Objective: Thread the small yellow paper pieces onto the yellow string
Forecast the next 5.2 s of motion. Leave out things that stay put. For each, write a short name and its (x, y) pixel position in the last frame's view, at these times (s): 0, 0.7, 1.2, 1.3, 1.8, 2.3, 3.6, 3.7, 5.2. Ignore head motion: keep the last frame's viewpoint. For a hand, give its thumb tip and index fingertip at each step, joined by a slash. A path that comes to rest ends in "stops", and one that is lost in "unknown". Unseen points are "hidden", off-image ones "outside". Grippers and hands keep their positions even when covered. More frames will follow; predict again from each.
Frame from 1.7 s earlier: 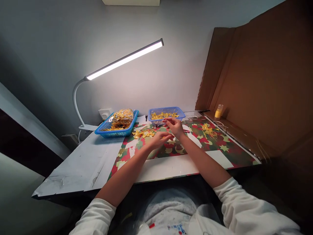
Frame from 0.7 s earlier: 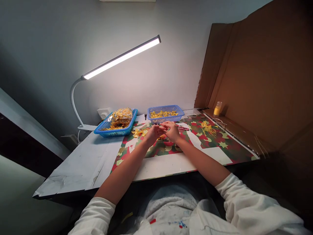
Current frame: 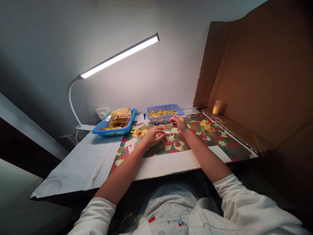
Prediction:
left hand: (165, 135)/(166, 136) (166, 134)/(167, 136) (168, 135)/(167, 138) (168, 135)/(167, 138) (168, 136)/(167, 137) (164, 134)/(163, 137) (163, 124)/(165, 133) (162, 124)/(165, 134) (165, 128)/(162, 134)
right hand: (171, 118)/(171, 120) (177, 118)/(177, 120) (178, 119)/(178, 121) (179, 119)/(178, 121) (185, 120)/(182, 121) (187, 120)/(185, 121) (187, 121)/(185, 122) (187, 121)/(186, 122) (167, 130)/(165, 131)

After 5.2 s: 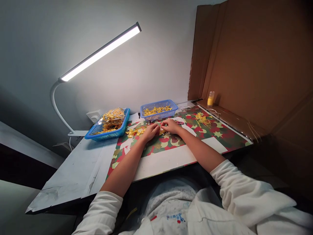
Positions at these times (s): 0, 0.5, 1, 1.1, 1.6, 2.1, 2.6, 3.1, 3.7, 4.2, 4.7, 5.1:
left hand: (160, 125)/(158, 131) (159, 126)/(159, 129) (159, 127)/(160, 127) (160, 126)/(161, 125) (163, 127)/(163, 128) (161, 125)/(162, 127) (164, 126)/(163, 130) (163, 125)/(163, 128) (165, 123)/(164, 126) stops
right hand: (162, 127)/(161, 128) (163, 125)/(162, 126) (163, 125)/(163, 127) (163, 125)/(162, 127) (163, 125)/(164, 127) (164, 123)/(163, 124) (164, 123)/(164, 124) (164, 122)/(164, 124) (165, 122)/(165, 124) (161, 127)/(163, 129) stops

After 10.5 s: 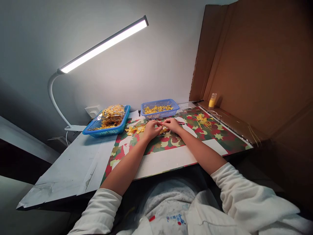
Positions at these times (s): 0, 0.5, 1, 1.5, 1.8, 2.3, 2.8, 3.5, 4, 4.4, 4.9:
left hand: (162, 126)/(162, 127) (163, 127)/(162, 128) (164, 130)/(163, 131) (162, 130)/(162, 130) (161, 130)/(161, 130) (163, 133)/(162, 131) (161, 135)/(161, 134) (162, 137)/(161, 134) (160, 133)/(161, 133) (161, 131)/(160, 132) (161, 127)/(159, 132)
right hand: (162, 124)/(162, 126) (162, 124)/(162, 126) (163, 124)/(163, 127) (164, 122)/(163, 124) (164, 122)/(164, 124) (164, 119)/(164, 121) (167, 117)/(168, 117) (171, 114)/(174, 115) (168, 113)/(173, 115) stops

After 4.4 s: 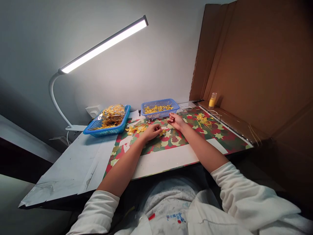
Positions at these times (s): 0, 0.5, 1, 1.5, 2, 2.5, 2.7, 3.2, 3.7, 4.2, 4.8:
right hand: (168, 112)/(172, 115) (169, 111)/(173, 115) (168, 111)/(171, 113) (165, 110)/(169, 112) (166, 120)/(169, 125) (161, 125)/(165, 129) (161, 124)/(165, 129) (160, 126)/(160, 127) stops

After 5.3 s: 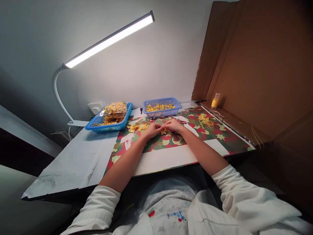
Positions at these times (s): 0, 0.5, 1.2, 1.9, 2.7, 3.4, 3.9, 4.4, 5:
right hand: (161, 126)/(163, 129) (163, 126)/(162, 127) (163, 126)/(163, 127) (163, 125)/(163, 127) (163, 126)/(163, 127) (164, 124)/(164, 125) (161, 119)/(163, 120) (162, 115)/(165, 118) (163, 116)/(165, 118)

